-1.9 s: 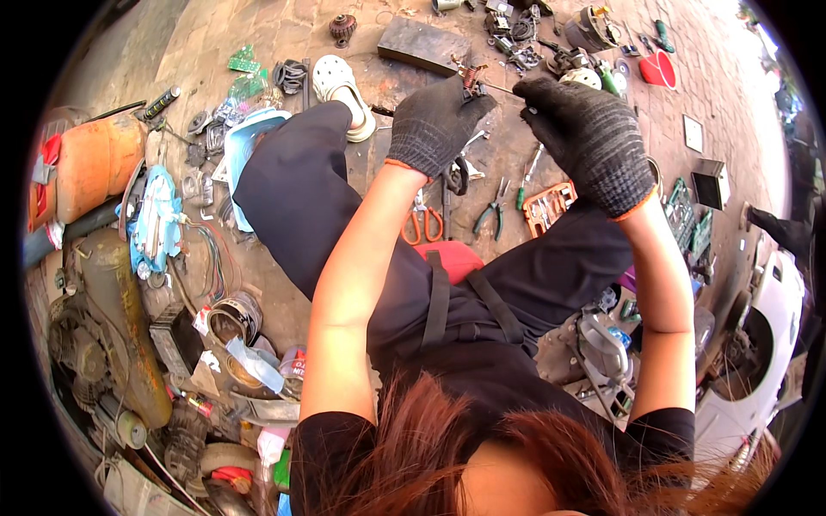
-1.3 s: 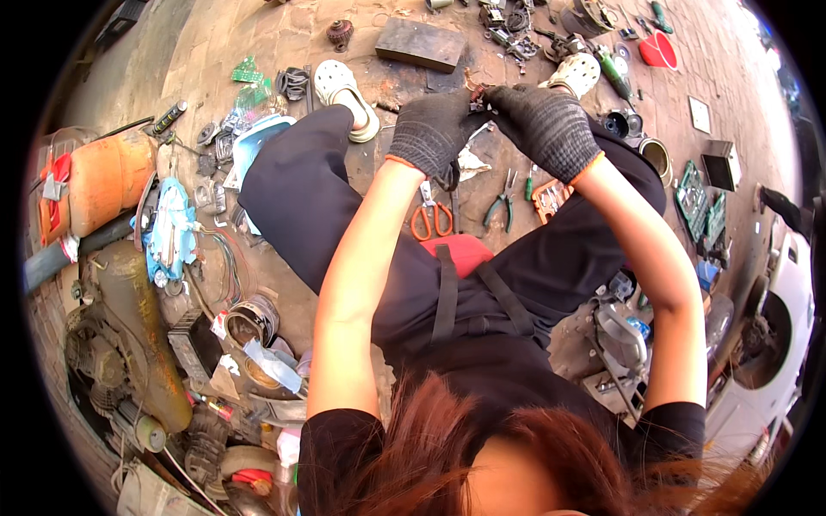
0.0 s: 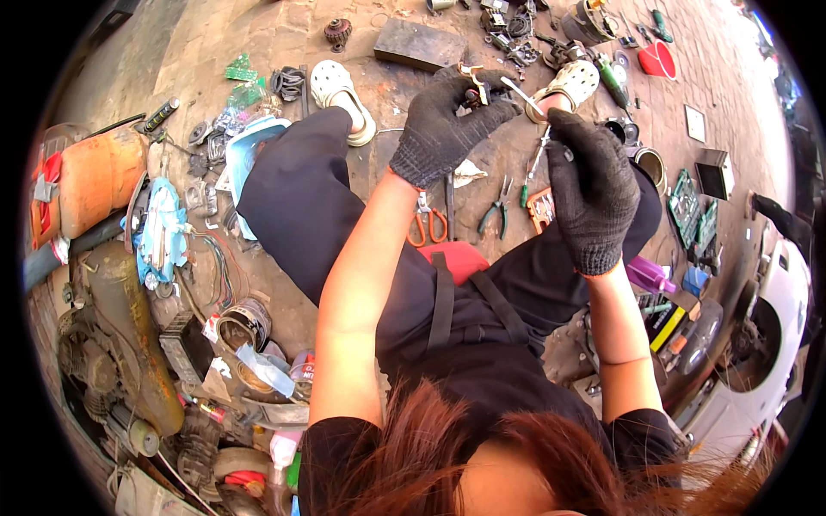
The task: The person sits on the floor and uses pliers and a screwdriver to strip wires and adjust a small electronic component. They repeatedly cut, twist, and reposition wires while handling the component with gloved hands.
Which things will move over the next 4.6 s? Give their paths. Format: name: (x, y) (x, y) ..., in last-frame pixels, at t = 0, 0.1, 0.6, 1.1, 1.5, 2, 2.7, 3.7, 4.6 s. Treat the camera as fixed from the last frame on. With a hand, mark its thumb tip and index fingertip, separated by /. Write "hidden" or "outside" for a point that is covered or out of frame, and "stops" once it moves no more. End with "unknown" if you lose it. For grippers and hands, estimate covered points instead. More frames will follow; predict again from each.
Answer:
small electrical component with copper coil: (475, 90) (475, 95) (472, 95) (476, 86) (487, 102) (504, 116) (514, 110) (482, 150) (495, 137)
short screwdriver with green and black handle: (536, 108) (524, 124) (531, 121) (526, 129) (524, 126) (578, 114) (556, 127) (550, 164) (545, 154)
left hand: (497, 113)/(496, 83) (499, 114)/(501, 81) (505, 116)/(499, 87) (504, 107)/(493, 89) (507, 123)/(500, 100) (510, 134)/(517, 102) (512, 123)/(498, 115) (498, 135)/(487, 100) (513, 135)/(507, 107)
right hand: (556, 149)/(558, 116) (543, 161)/(542, 128) (542, 150)/(547, 119) (536, 158)/(537, 123) (536, 151)/(531, 118) (552, 113)/(547, 97) (519, 111)/(540, 112) (510, 168)/(499, 169) (511, 149)/(505, 139)

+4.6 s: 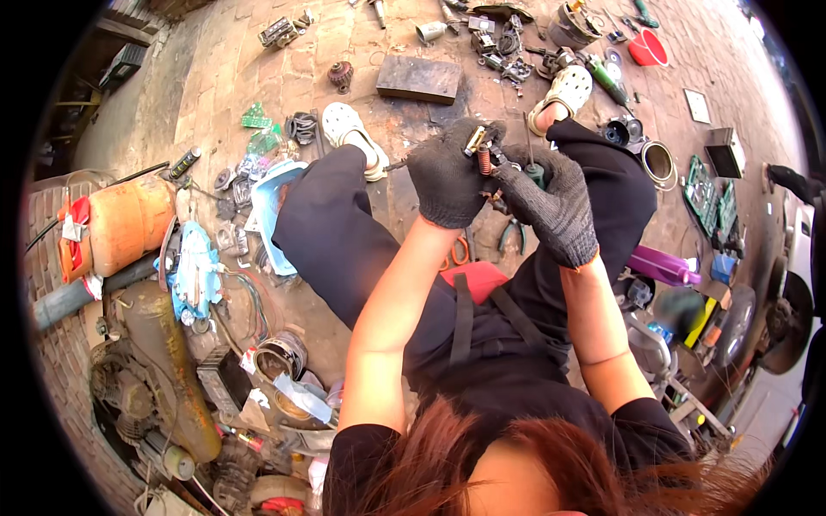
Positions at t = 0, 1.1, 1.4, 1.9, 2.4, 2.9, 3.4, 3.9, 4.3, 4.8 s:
small electrical component with copper coil: (485, 159) (502, 160) (502, 163) (467, 137) (431, 127) (428, 134) (425, 140) (376, 133) (387, 139) (419, 144)
short screwdriver with green and black handle: (533, 168) (547, 161) (540, 173) (548, 143) (489, 163) stops
left hand: (504, 155)/(494, 130) (506, 155)/(497, 137) (502, 155)/(490, 133) (468, 140)/(466, 119) (417, 165)/(415, 148) (436, 178)/(436, 160) (421, 167)/(422, 150) (378, 137)/(378, 119) (395, 134)/(394, 122) (426, 140)/(427, 121)
right hand: (498, 168)/(494, 159) (519, 176)/(528, 154) (512, 175)/(517, 159) (534, 157)/(545, 137) (559, 372)/(430, 203) (553, 392)/(416, 336) (559, 347)/(437, 317) (522, 149)/(500, 141) (497, 220)/(512, 223) (506, 237)/(520, 244)

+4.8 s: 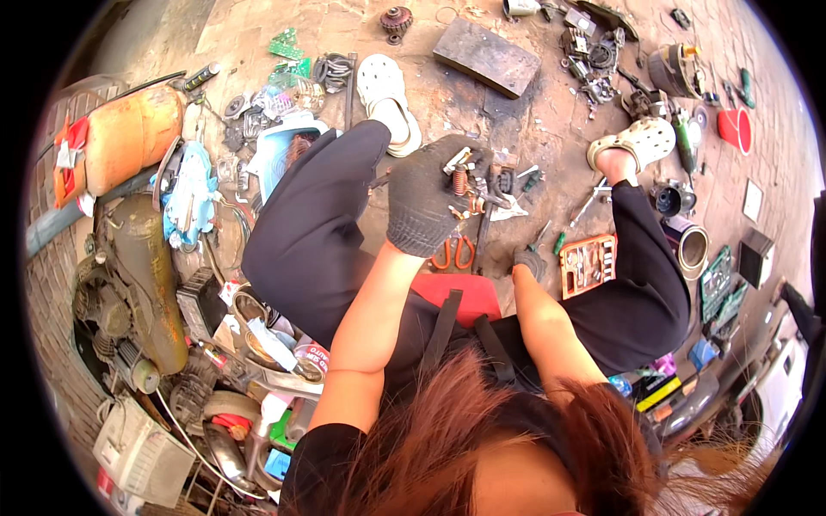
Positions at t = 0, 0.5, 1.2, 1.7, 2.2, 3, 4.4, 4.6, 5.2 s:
small electrical component with copper coil: (461, 179) (509, 149) (534, 146) (557, 189) (550, 188) (539, 179) (540, 172) (551, 193) (506, 201)
long-nose pliers with teal handles: (536, 245) (553, 218) (611, 350) (579, 321) (578, 288) (560, 260) (583, 254) (605, 263) (553, 263)
left hand: (471, 176)/(481, 151) (503, 160)/(510, 133) (565, 162)/(565, 165) (547, 185)/(565, 163) (526, 173)/(525, 159) (519, 170)/(511, 149) (548, 189)/(549, 161) (566, 199)/(556, 177) (496, 156)/(499, 163)
right hand: (517, 248)/(528, 258) (543, 237)/(541, 228) (581, 374)/(584, 324) (555, 342)/(555, 321) (564, 305)/(581, 296) (553, 274)/(568, 267) (578, 266)/(595, 261) (601, 265)/(618, 259) (546, 280)/(566, 273)

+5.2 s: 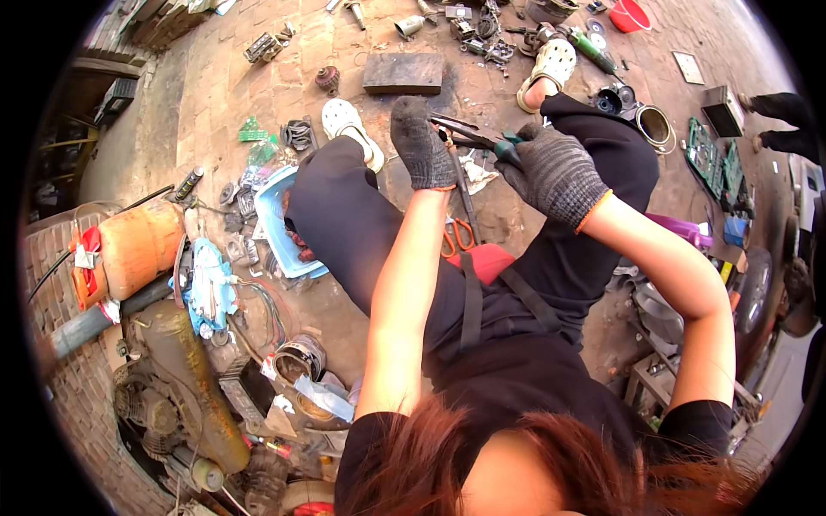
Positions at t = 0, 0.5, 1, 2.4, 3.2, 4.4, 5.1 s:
small electrical component with copper coil: (441, 132) (420, 125) (415, 120) (429, 132) (412, 130) (402, 138) (401, 135)
long-nose pliers with teal handles: (494, 144) (474, 139) (484, 135) (492, 138) (474, 156) (465, 173) (463, 158)
left hand: (415, 102)/(422, 109) (385, 103)/(398, 108) (379, 89)/(395, 103) (400, 82)/(417, 104) (378, 96)/(396, 107) (359, 109)/(380, 114) (358, 101)/(379, 113)
right hand: (506, 170)/(521, 160) (485, 163)/(496, 151) (501, 155)/(515, 145) (507, 157)/(521, 143) (502, 185)/(502, 149) (482, 206)/(480, 164) (485, 185)/(488, 166)

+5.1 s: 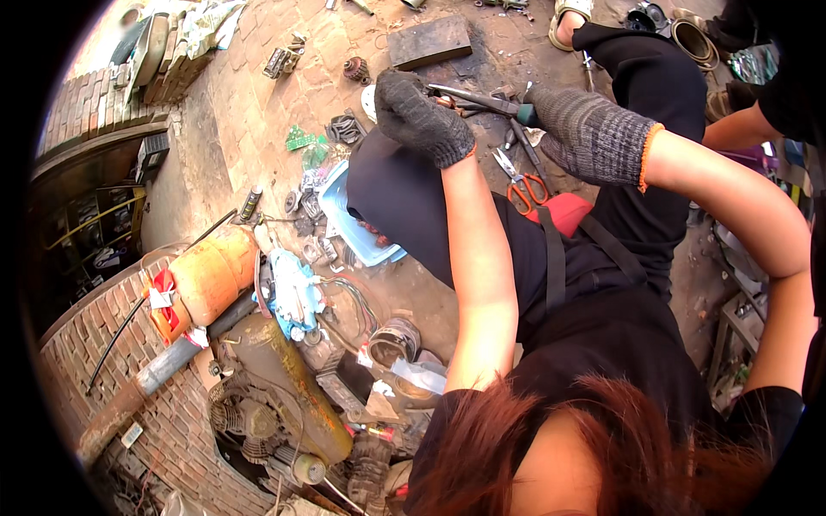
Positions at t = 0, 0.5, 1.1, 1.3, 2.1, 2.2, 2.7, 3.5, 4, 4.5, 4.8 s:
small electrical component with copper coil: (441, 101) (440, 100) (439, 106) (441, 106) (452, 109) (454, 108) (451, 99) (450, 94) (446, 95) (437, 102) (460, 95)
long-nose pliers with teal handles: (512, 110) (508, 118) (511, 140) (517, 132) (518, 141) (520, 139) (534, 139) (510, 126) (501, 128) (495, 140) (535, 137)
left hand: (385, 79)/(412, 85) (383, 79)/(405, 80) (382, 90)/(398, 76) (390, 86)/(405, 70) (415, 77)/(424, 60) (412, 79)/(428, 66) (396, 66)/(423, 71) (391, 68)/(428, 84) (396, 70)/(424, 74) (397, 78)/(420, 75) (411, 58)/(442, 72)
right hand: (542, 133)/(540, 112) (537, 151)/(536, 137) (537, 173)/(526, 164) (547, 160)/(529, 141) (543, 194)/(537, 175) (540, 193)/(535, 181) (555, 178)/(529, 148) (530, 161)/(517, 120) (509, 177)/(515, 127) (506, 188)/(508, 174) (554, 164)/(534, 132)

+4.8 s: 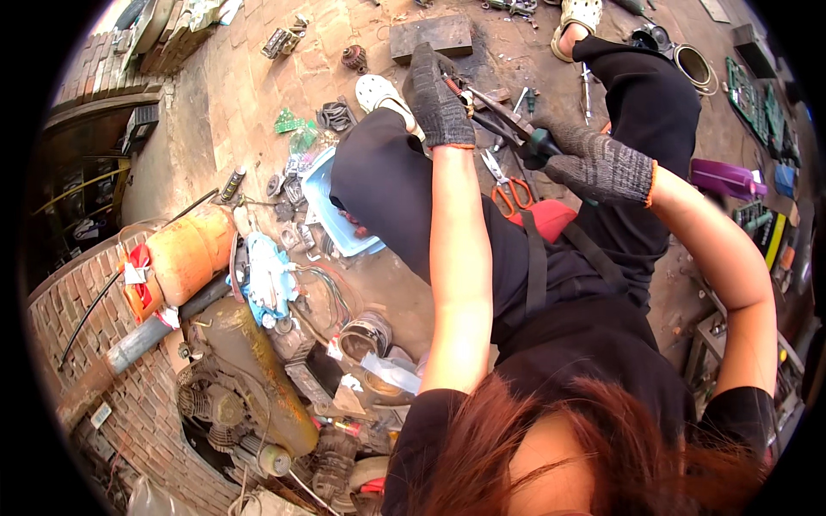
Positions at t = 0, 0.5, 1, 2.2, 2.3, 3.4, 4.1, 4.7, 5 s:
small electrical component with copper coil: (457, 90) (453, 91) (493, 87) (512, 103) (513, 103) (510, 97) (526, 109) (538, 115) (517, 98)
long-nose pliers with teal handles: (529, 138) (536, 129) (534, 73) (548, 84) (549, 84) (554, 63) (555, 83) (558, 103) (563, 86)
left hand: (413, 48)/(442, 66) (414, 55)/(437, 56) (461, 50)/(488, 58) (485, 58)/(510, 80) (486, 59)/(510, 79) (477, 63)/(485, 65) (525, 117)/(519, 86) (526, 118)/(511, 83) (513, 104)/(503, 59)
right hand: (546, 166)/(528, 133) (549, 151)/(535, 134) (504, 91)/(514, 75) (524, 102)/(525, 83) (523, 102)/(525, 82) (529, 82)/(527, 73) (546, 99)/(538, 104) (550, 94)/(524, 108) (536, 104)/(534, 100)

